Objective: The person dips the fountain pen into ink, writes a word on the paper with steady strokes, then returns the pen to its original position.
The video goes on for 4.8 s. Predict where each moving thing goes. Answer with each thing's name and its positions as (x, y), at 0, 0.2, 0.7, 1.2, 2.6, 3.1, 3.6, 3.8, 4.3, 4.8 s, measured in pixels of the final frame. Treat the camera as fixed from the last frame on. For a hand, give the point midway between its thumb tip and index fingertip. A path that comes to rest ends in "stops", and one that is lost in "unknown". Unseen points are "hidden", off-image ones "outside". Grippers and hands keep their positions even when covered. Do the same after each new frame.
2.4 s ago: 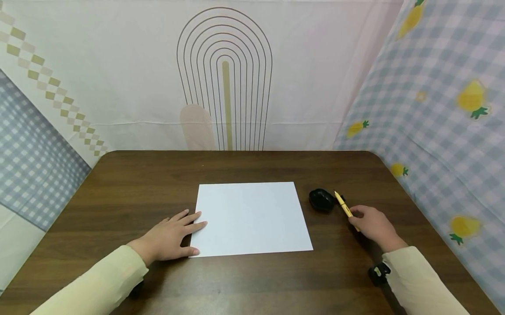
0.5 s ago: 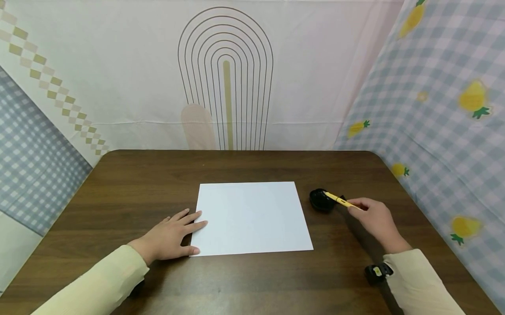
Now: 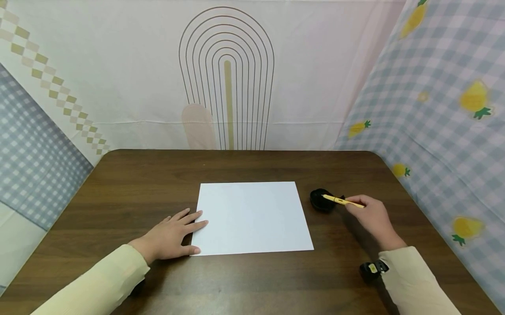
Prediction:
yellow fountain pen: (342, 201) (343, 201) (342, 201) (341, 201) (345, 198) (343, 193) (330, 190) (323, 188) (312, 186) (302, 186)
right hand: (347, 203) (347, 201) (345, 199) (343, 199) (347, 196) (345, 192) (332, 188) (325, 186) (315, 183) (305, 184)

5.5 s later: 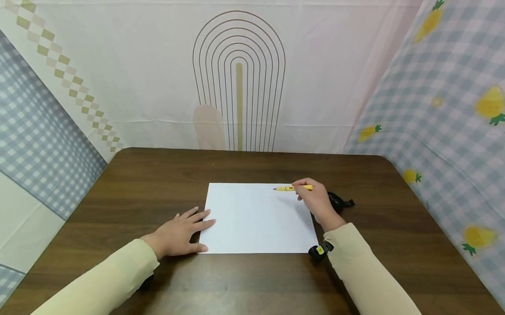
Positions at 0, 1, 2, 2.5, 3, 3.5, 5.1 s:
yellow fountain pen: (294, 188) (275, 189) (262, 192) (258, 192) (254, 192) (252, 193) (259, 192)
right hand: (296, 185) (277, 185) (263, 189) (259, 190) (255, 191) (254, 192) (260, 191)

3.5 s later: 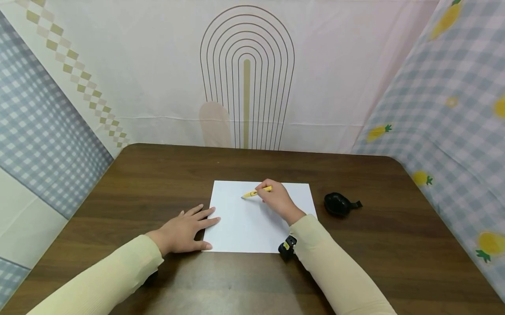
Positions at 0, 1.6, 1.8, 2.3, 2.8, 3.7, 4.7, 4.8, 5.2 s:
yellow fountain pen: (257, 192) (264, 192) (265, 192) (268, 192) (272, 192) (280, 192) (292, 194) stops
right hand: (259, 191) (265, 190) (266, 190) (269, 191) (273, 192) (282, 192) (294, 191) stops

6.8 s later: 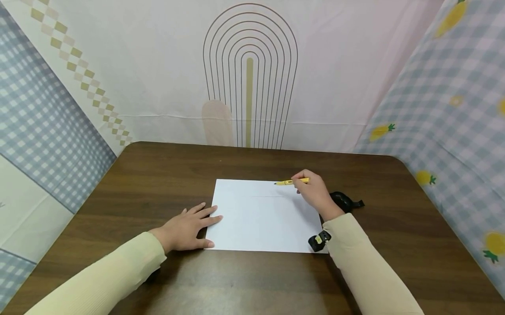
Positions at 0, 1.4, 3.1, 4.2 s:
yellow fountain pen: (292, 182) (279, 184) stops
right hand: (294, 180) (281, 182) (279, 183) (282, 186)

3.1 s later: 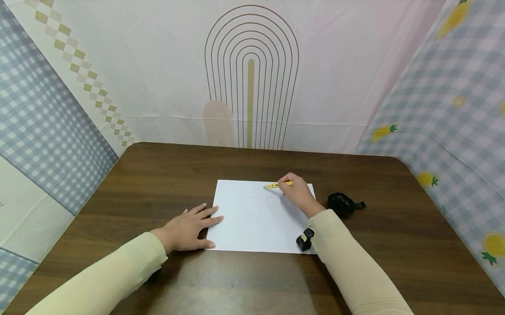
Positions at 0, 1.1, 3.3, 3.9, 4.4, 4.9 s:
yellow fountain pen: (279, 185) (280, 188) (281, 195) (279, 198) stops
right hand: (280, 184) (283, 187) (284, 194) (283, 196) stops

